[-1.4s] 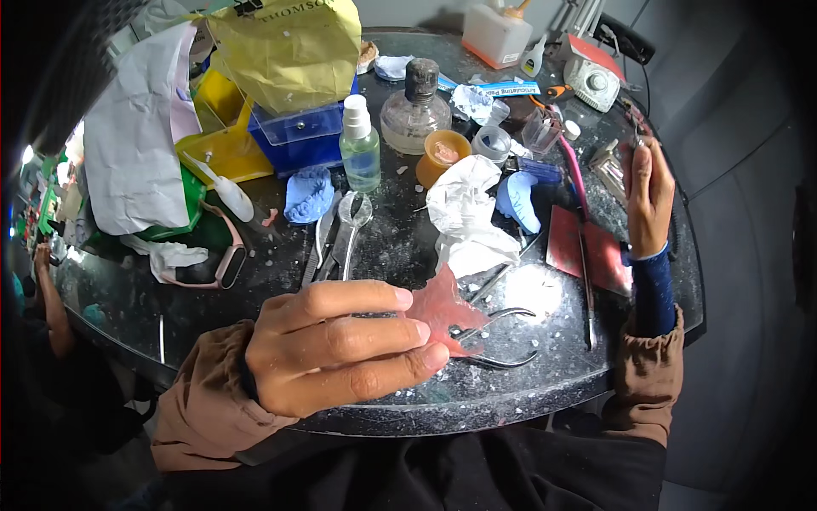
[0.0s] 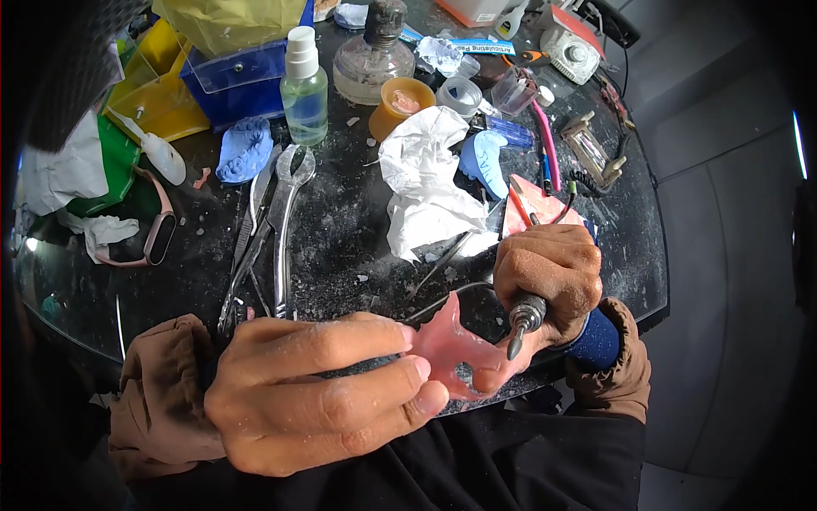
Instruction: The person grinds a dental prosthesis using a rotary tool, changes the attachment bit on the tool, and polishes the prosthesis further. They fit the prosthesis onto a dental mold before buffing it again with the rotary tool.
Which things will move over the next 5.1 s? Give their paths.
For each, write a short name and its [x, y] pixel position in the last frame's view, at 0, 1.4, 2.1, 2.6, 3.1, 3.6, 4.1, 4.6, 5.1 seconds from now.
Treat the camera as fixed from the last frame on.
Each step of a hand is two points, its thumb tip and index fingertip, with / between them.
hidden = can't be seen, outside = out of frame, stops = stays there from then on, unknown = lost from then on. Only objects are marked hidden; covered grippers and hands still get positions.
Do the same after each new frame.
pink denture with teeth: [449, 345] [469, 322] [447, 342] [448, 348] [448, 344] [463, 330] [430, 309] [428, 321] [429, 332]
black rotary handpiece: [532, 301] [559, 292] [533, 313] [529, 307] [556, 346] [571, 334] [551, 292] [512, 298] [509, 300]
metal grinding bur: [514, 345] [546, 336] [489, 356] [480, 341] [541, 405] [572, 392] [525, 312] [462, 320] [457, 321]
left hand: [419, 389]/[428, 393] [437, 361]/[468, 372] [427, 385]/[454, 390] [403, 385]/[443, 394] [413, 375]/[433, 380] [426, 363]/[415, 245] [415, 357]/[408, 310] [415, 366]/[412, 325] [415, 373]/[425, 332]
right hand: [469, 378]/[519, 296] [501, 379]/[555, 276] [484, 388]/[546, 281] [487, 386]/[554, 279] [479, 386]/[491, 313] [487, 336]/[494, 305] [466, 339]/[534, 244] [447, 324]/[526, 271] [448, 325]/[522, 272]

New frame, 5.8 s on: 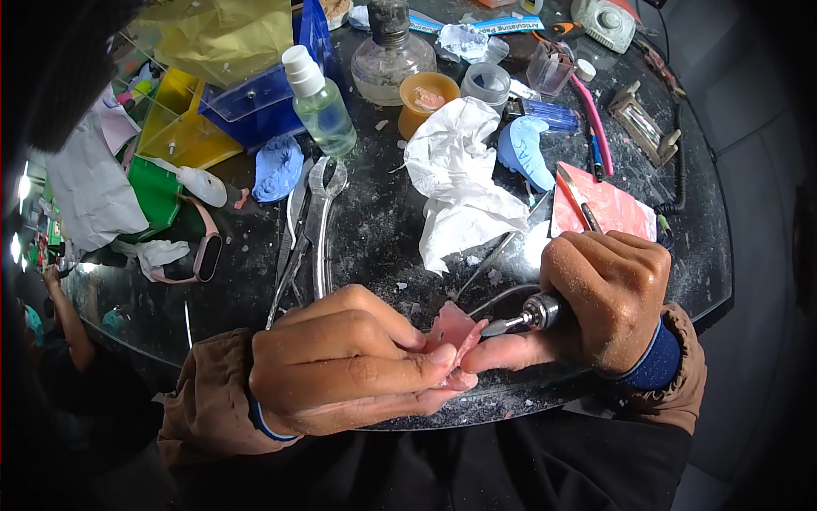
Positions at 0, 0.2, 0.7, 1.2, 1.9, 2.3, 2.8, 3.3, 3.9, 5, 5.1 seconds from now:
pink denture with teeth: [452, 337] [451, 339] [447, 336] [443, 334] [448, 337] [456, 345] [452, 346] [453, 348] [481, 349] [490, 349] [491, 347]
black rotary handpiece: [551, 308] [550, 310] [545, 311] [539, 317] [538, 330] [534, 340] [535, 342] [542, 348] [563, 337] [542, 350] [541, 352]
metal grinding bur: [497, 328] [494, 330] [491, 329] [484, 331] [482, 349] [483, 364] [483, 363] [491, 371] [522, 364] [509, 379] [506, 382]
left hand: [454, 380]/[459, 357] [454, 380]/[462, 362] [453, 373]/[456, 363] [443, 371]/[448, 367] [447, 377]/[453, 369] [450, 382]/[455, 373] [451, 377]/[458, 374] [447, 381]/[454, 375] [453, 406]/[437, 368] [465, 400]/[456, 352] [464, 399]/[457, 351]
right hand: [471, 355]/[577, 295] [478, 356]/[577, 295] [476, 355]/[570, 295] [474, 354]/[564, 301] [472, 369]/[555, 312] [471, 377]/[551, 317] [464, 376]/[557, 317] [469, 378]/[564, 320] [478, 369]/[572, 312] [471, 403]/[544, 333] [471, 404]/[544, 334]

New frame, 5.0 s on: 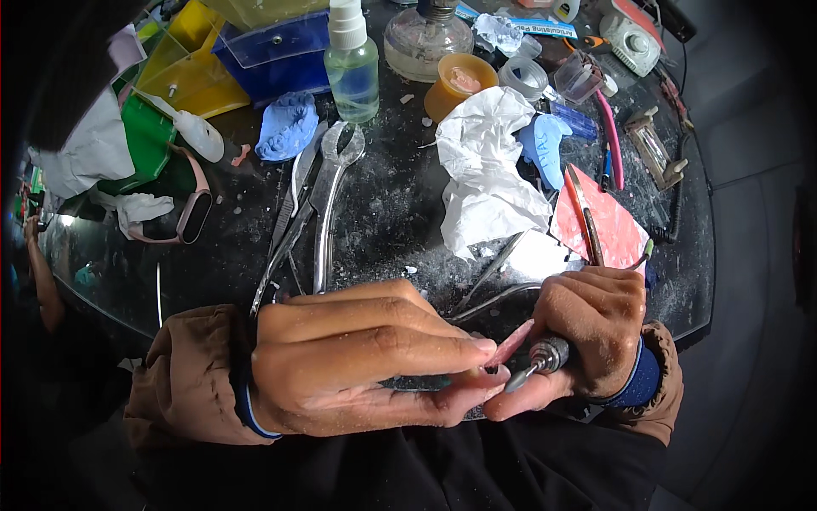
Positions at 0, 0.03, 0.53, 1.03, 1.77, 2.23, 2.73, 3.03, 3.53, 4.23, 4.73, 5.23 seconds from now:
pink denture with teeth: [507, 347] [508, 346] [405, 277] [356, 319] [356, 319] [356, 319] [356, 319] [356, 319] [356, 319] [356, 319] [356, 319] [378, 323]
black rotary handpiece: [554, 353] [552, 354] [759, 282] outside [641, 446] [634, 390] [610, 399] [593, 400] [582, 411] [605, 406] [628, 402] [625, 264]
metal grinding bur: [518, 379] [515, 382] [792, 284] hidden [706, 406] hidden hidden hidden hidden hidden hidden hidden
pink polishing stone bit: hidden hidden hidden hidden hidden hidden hidden [708, 330] [710, 386] [669, 336] [698, 300] [605, 142]
left hand: [477, 400]/[482, 349] [476, 398]/[483, 349] [398, 317]/[385, 298] [575, 489]/[610, 438] [616, 469]/[594, 461] [627, 442]/[592, 443] [616, 450]/[573, 452] [602, 455]/[557, 455] [590, 464]/[558, 456] [577, 452]/[566, 422] [607, 479]/[587, 467] [365, 368]/[363, 319]
right hand: [477, 402]/[556, 335] [477, 404]/[556, 336] [770, 354]/[734, 236] unknown

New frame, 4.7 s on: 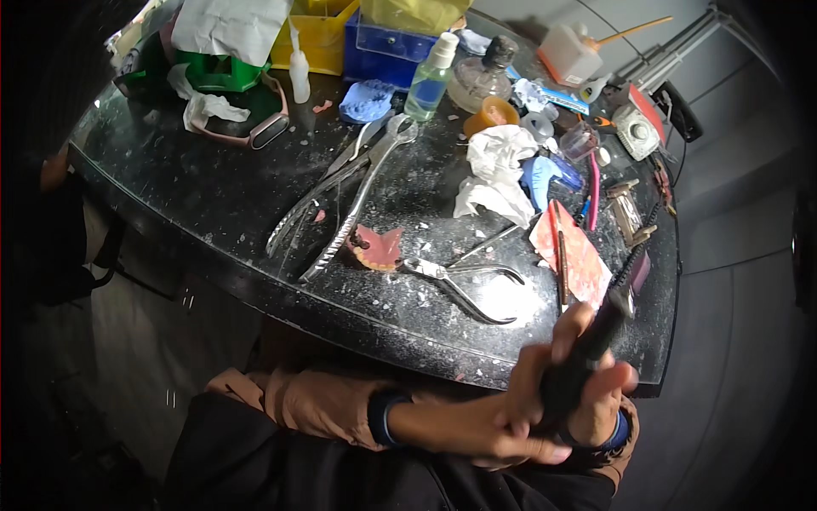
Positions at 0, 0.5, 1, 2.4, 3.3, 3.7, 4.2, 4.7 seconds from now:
pink denture with teeth: [377, 248] [388, 257] [377, 271] [448, 338] [449, 337] [454, 347] [460, 341] [465, 317]
black rotary handpiece: [581, 360] [580, 234] [562, 256] [519, 342] [518, 348] [535, 339] [530, 346] [566, 322]
pink polishing stone bit: [637, 275] [575, 157] [553, 206] [468, 364] [465, 371] [484, 364] [474, 366] [535, 356]
left hand: [558, 460]/[535, 452] [362, 296]/[380, 247] [369, 296]/[402, 234] [450, 344]/[478, 287] [450, 340]/[478, 291] [453, 348]/[470, 298] [459, 352]/[468, 293] [463, 368]/[495, 260]
right hand: [647, 370]/[563, 369] [598, 207]/[546, 202] [570, 240]/[528, 245] [453, 372]/[532, 330] [453, 372]/[541, 332] [460, 375]/[564, 328] [463, 379]/[560, 333] [481, 378]/[572, 310]

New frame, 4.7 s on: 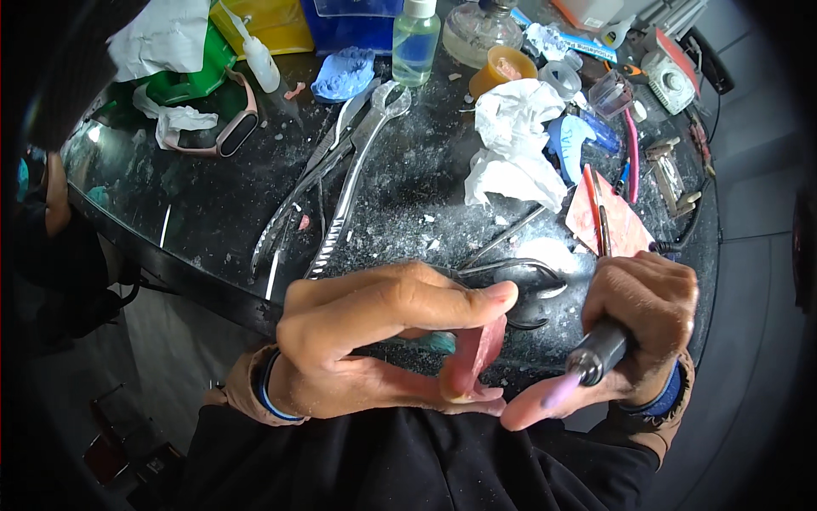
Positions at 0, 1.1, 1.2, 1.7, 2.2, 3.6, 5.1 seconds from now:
pink denture with teeth: [474, 358] [504, 347] [508, 350] [503, 347] [503, 342] [513, 330] [500, 308]
black rotary handpiece: [603, 349] [580, 328] [579, 333] [577, 332] [572, 328] [653, 341] [627, 311]
pink polishing stone bit: [562, 391] [534, 363] [533, 367] [532, 361] [526, 357] [668, 367] [617, 329]
left hand: [475, 404]/[512, 288] [502, 394]/[523, 287] [504, 395]/[525, 288] [506, 410]/[524, 283] [505, 405]/[526, 273] [499, 405]/[466, 182] [457, 361]/[449, 332]
right hand: [496, 415]/[610, 330] [493, 369]/[595, 306] [494, 364]/[596, 305] [492, 357]/[595, 309] [491, 365]/[588, 303] [554, 369]/[559, 332] [549, 353]/[556, 303]

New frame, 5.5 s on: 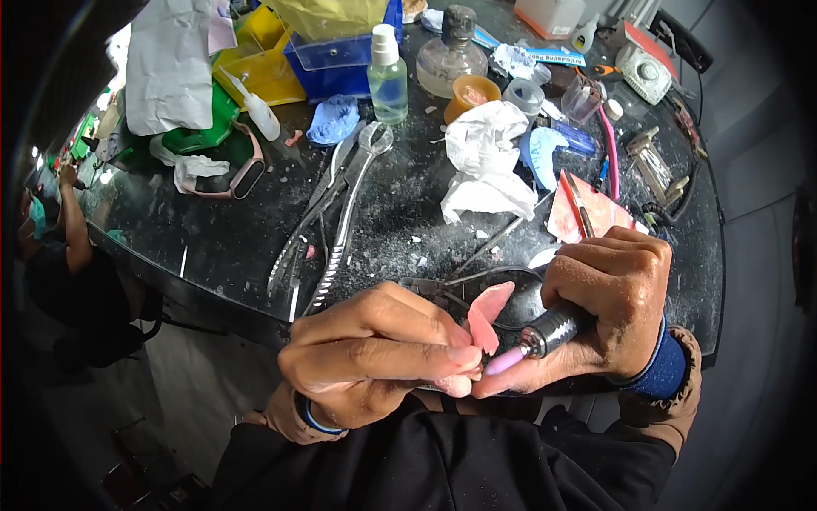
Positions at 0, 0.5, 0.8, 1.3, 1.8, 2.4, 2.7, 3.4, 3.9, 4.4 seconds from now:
pink denture with teeth: [485, 319] [481, 324] [479, 324] [482, 293] [481, 293] [468, 311] [458, 313] [464, 313] [468, 335] [470, 345]
black rotary handpiece: [559, 327] [554, 336] [550, 334] [574, 354] [585, 347] [572, 290] [545, 314] [549, 327] [562, 339] [565, 341]
pink polishing stone bit: [504, 362] [496, 371] [495, 368] [531, 412] [557, 410] [522, 320] [496, 346] [500, 363] [509, 379] [512, 384]
left hand: [459, 364]/[467, 352] [463, 361]/[477, 357] [465, 379]/[459, 366] [440, 323]/[434, 298] [445, 299]/[415, 225] [445, 316]/[415, 284] [445, 321]/[418, 289] [446, 319]/[415, 292] [445, 330]/[427, 281] [438, 359]/[436, 295]
right hand: [484, 381]/[577, 306] [481, 389]/[580, 309] [480, 387]/[582, 307] [504, 332]/[536, 279] [504, 328]/[513, 282] [501, 355]/[588, 271] [496, 360]/[573, 279] [500, 358]/[585, 281] [565, 321]/[587, 278] [569, 308]/[589, 277]

